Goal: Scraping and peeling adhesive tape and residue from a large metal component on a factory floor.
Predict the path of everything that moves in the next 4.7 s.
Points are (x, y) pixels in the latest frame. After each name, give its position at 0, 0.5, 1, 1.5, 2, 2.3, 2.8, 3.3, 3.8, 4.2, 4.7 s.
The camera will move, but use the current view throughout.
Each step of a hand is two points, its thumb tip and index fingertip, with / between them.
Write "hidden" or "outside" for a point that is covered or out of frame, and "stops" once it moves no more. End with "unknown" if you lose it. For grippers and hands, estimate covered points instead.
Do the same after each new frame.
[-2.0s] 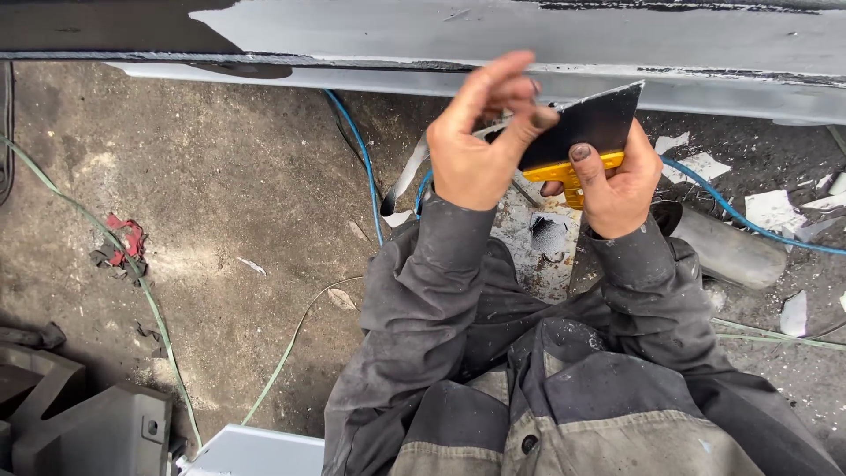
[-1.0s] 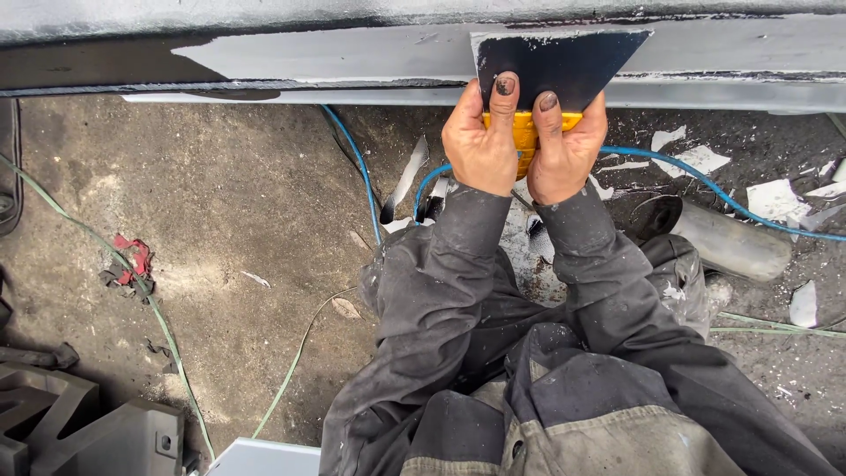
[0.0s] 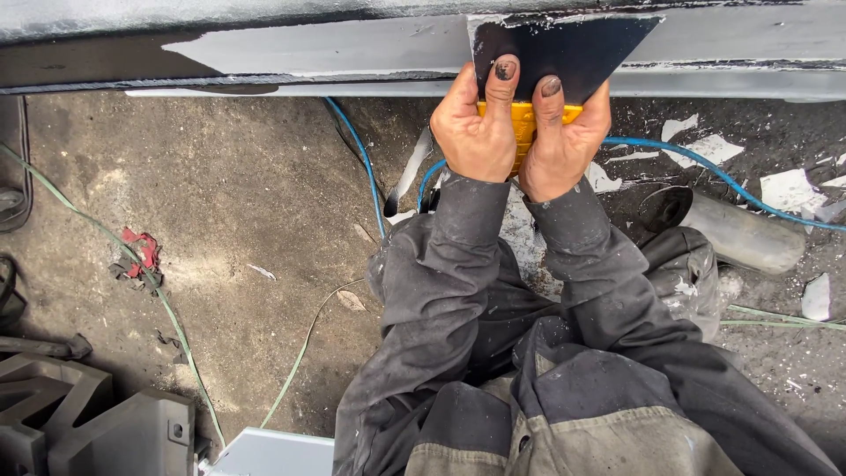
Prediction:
wide scraper with black blade and yellow handle: (545, 69) (543, 43) (637, 111) (611, 64) (617, 66) (618, 61) (605, 64) (600, 66) (607, 63) (673, 112) (740, 161)
left hand: (510, 72)/(508, 65) (485, 44)/(511, 54) (536, 90)/(533, 75) (582, 76)/(578, 61) (591, 74)/(583, 67) (586, 71)/(579, 57) (583, 67)/(573, 51) (580, 68)/(572, 61) (586, 64)/(575, 49) outside/(814, 22) (668, 40)/(644, 65)
right hand: (547, 88)/(563, 52) (555, 41)/outside (647, 114)/(656, 108) (619, 85)/(626, 60) (633, 80)/(632, 57) (630, 79)/(629, 62) (621, 84)/(607, 55) (607, 97)/(585, 66) (620, 83)/(605, 54) outside (755, 167)/(758, 159)

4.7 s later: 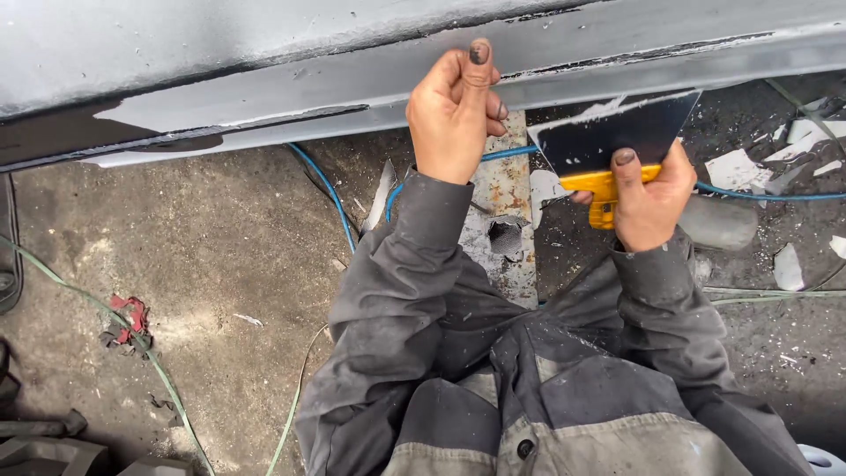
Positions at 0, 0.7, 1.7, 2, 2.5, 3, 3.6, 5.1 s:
wide scraper with black blade and yellow handle: (611, 148) (666, 98) (655, 30) (638, 22) (592, 25) (578, 22) (328, 99) (235, 182)
left hand: (493, 58)/(495, 80) (507, 78)/(498, 113) (613, 55)/(631, 54) (604, 54)/(619, 53) (564, 58)/(575, 62) (530, 59)/(550, 69) (358, 103)/(387, 85) (193, 231)/(185, 221)
right hand: (621, 152)/(626, 144) (665, 111)/(678, 93) (674, 35)/(711, 28) (664, 34)/(700, 24) (618, 34)/(643, 26) (585, 34)/(613, 26) (341, 119)/(350, 105) (268, 200)/(252, 176)

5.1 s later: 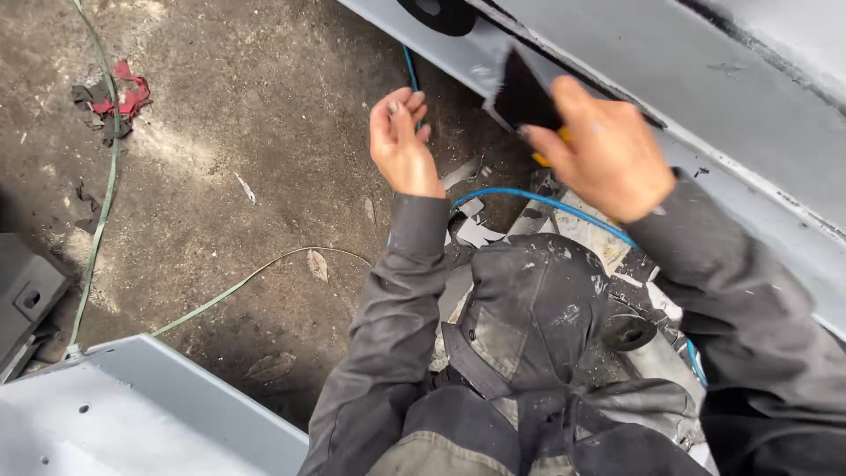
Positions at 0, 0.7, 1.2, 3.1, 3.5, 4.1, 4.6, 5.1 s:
wide scraper with black blade and yellow handle: (531, 103) (790, 283) (702, 111) (647, 94) (697, 100) (807, 165) (704, 170) (663, 152)
left hand: (409, 103)/(403, 87) (492, 47)/(479, 35) (486, 56)/(481, 44) unknown
right hand: (536, 140)/(562, 113) (775, 288)/(775, 254) (710, 136)/(714, 96) (654, 124)/(666, 104) (700, 140)/(714, 112) (820, 211)/(784, 238) (702, 192)/(711, 179) (670, 183)/(676, 176)

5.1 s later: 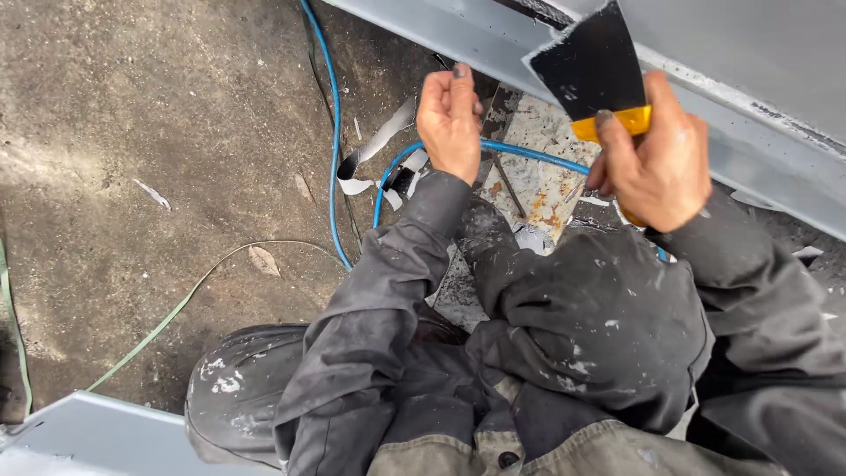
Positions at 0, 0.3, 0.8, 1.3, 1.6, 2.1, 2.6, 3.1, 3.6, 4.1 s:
wide scraper with black blade and yellow handle: (599, 87) (598, 85) (407, 55) (589, 89) (454, 21) (562, 70) (496, 40) (419, 85) (589, 136) (618, 132)
left hand: (460, 75)/(466, 88) (424, 84)/(438, 97) (300, 69)/(322, 65) (378, 54)/(401, 60) (311, 54)/(332, 63) (311, 58)/(334, 69) (288, 48)/(306, 39) (229, 64)/(250, 53) (379, 55)/(404, 59) (574, 97)/(552, 126)
right hand: (614, 130)/(620, 119) (598, 114)/(612, 101) (441, 89)/(449, 66) (590, 125)/(603, 115) (476, 53)/(473, 10) (555, 92)/(571, 85) (496, 66)/(503, 44) (382, 21)/(389, 21) (600, 166)/(598, 148) (631, 153)/(631, 148)

